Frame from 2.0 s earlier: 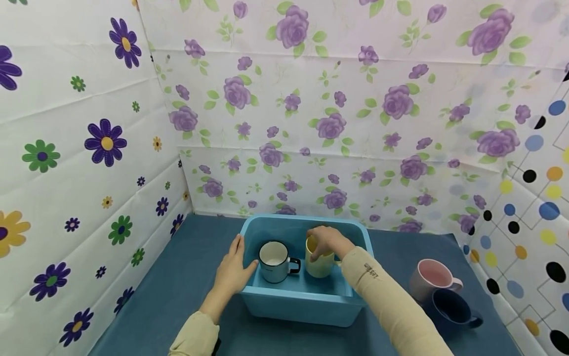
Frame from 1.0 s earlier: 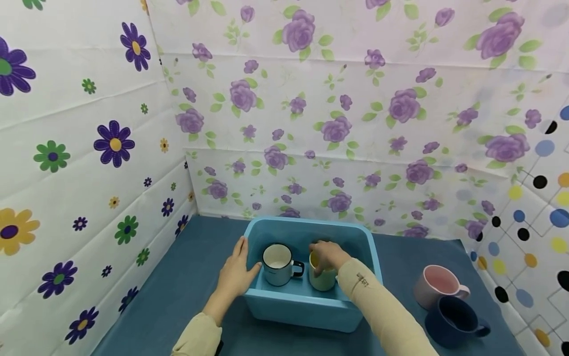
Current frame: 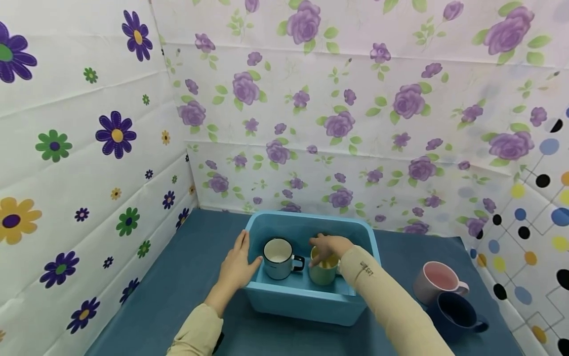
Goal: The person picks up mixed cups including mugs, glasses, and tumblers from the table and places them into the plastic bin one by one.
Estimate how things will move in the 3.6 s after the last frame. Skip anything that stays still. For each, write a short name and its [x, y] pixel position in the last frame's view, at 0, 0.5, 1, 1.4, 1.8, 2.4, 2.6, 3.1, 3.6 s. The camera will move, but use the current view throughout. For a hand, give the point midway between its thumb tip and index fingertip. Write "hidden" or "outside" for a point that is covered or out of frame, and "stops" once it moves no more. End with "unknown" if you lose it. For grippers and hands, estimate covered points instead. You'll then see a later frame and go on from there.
right hand: [305, 252] [303, 253] [304, 254] [312, 252] [321, 254] [337, 256] [345, 259] [371, 268] [405, 281]

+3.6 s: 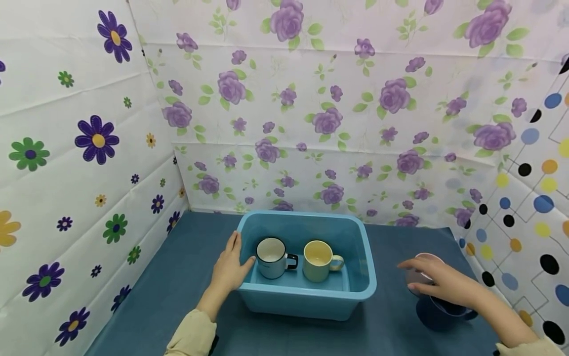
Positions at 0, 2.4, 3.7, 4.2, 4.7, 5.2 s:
dark blue mug: [439, 311] [436, 305] [436, 311] [434, 310] [424, 307] [418, 298]
right hand: [395, 274] [427, 291] [425, 301] [425, 299] [418, 292] [414, 284]

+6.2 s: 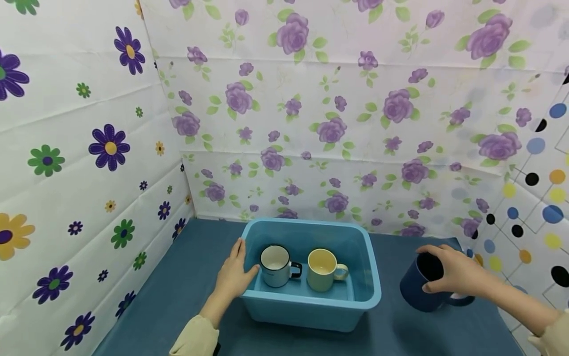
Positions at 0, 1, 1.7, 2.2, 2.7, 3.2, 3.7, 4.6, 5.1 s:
dark blue mug: [424, 282] [397, 257] [368, 257] [353, 257] [335, 261] [319, 271] [307, 274] [292, 278] [281, 279]
right hand: [412, 267] [383, 244] [353, 245] [339, 246] [322, 251] [305, 262] [293, 266] [276, 273] [267, 276]

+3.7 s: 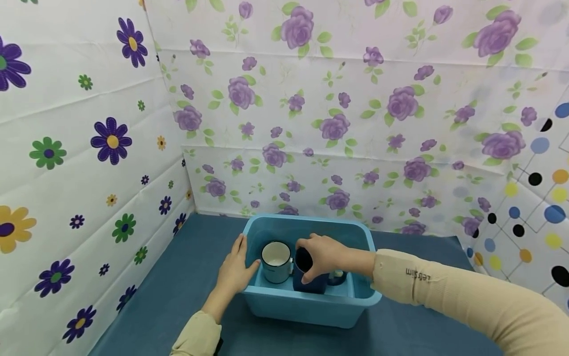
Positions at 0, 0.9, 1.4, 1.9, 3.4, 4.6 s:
dark blue mug: [309, 271] [294, 274] [283, 276] [275, 278] stops
right hand: [296, 263] [278, 270] [269, 272] [261, 273] [262, 280] [282, 281]

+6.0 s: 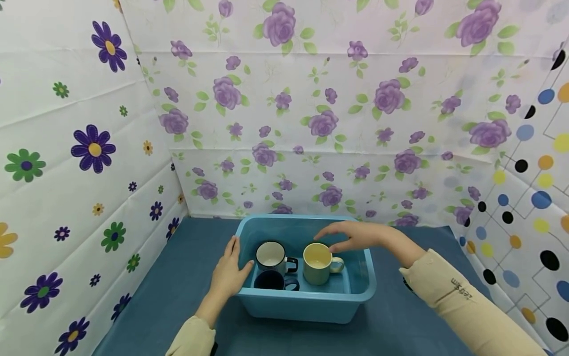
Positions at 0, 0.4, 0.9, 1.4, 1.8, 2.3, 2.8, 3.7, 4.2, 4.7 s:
right hand: [317, 243] [333, 234] [365, 229] [386, 236] [393, 243] [399, 249] [402, 255] [409, 264] stops

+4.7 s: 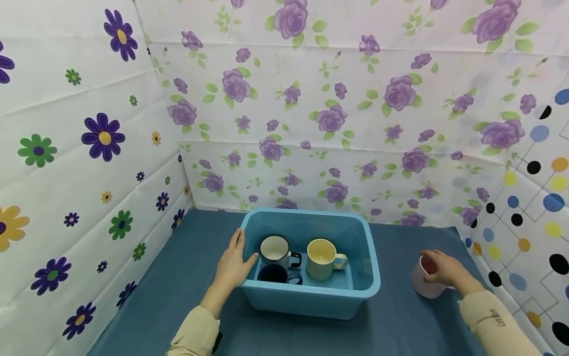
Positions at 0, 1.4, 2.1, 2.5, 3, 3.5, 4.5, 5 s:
pink mug: [429, 276] [421, 265] [415, 260] [414, 255] [409, 248] [400, 240] [358, 242] [342, 248]
right hand: [415, 264] [408, 251] [402, 248] [400, 242] [394, 233] [381, 225] [343, 228] [327, 237]

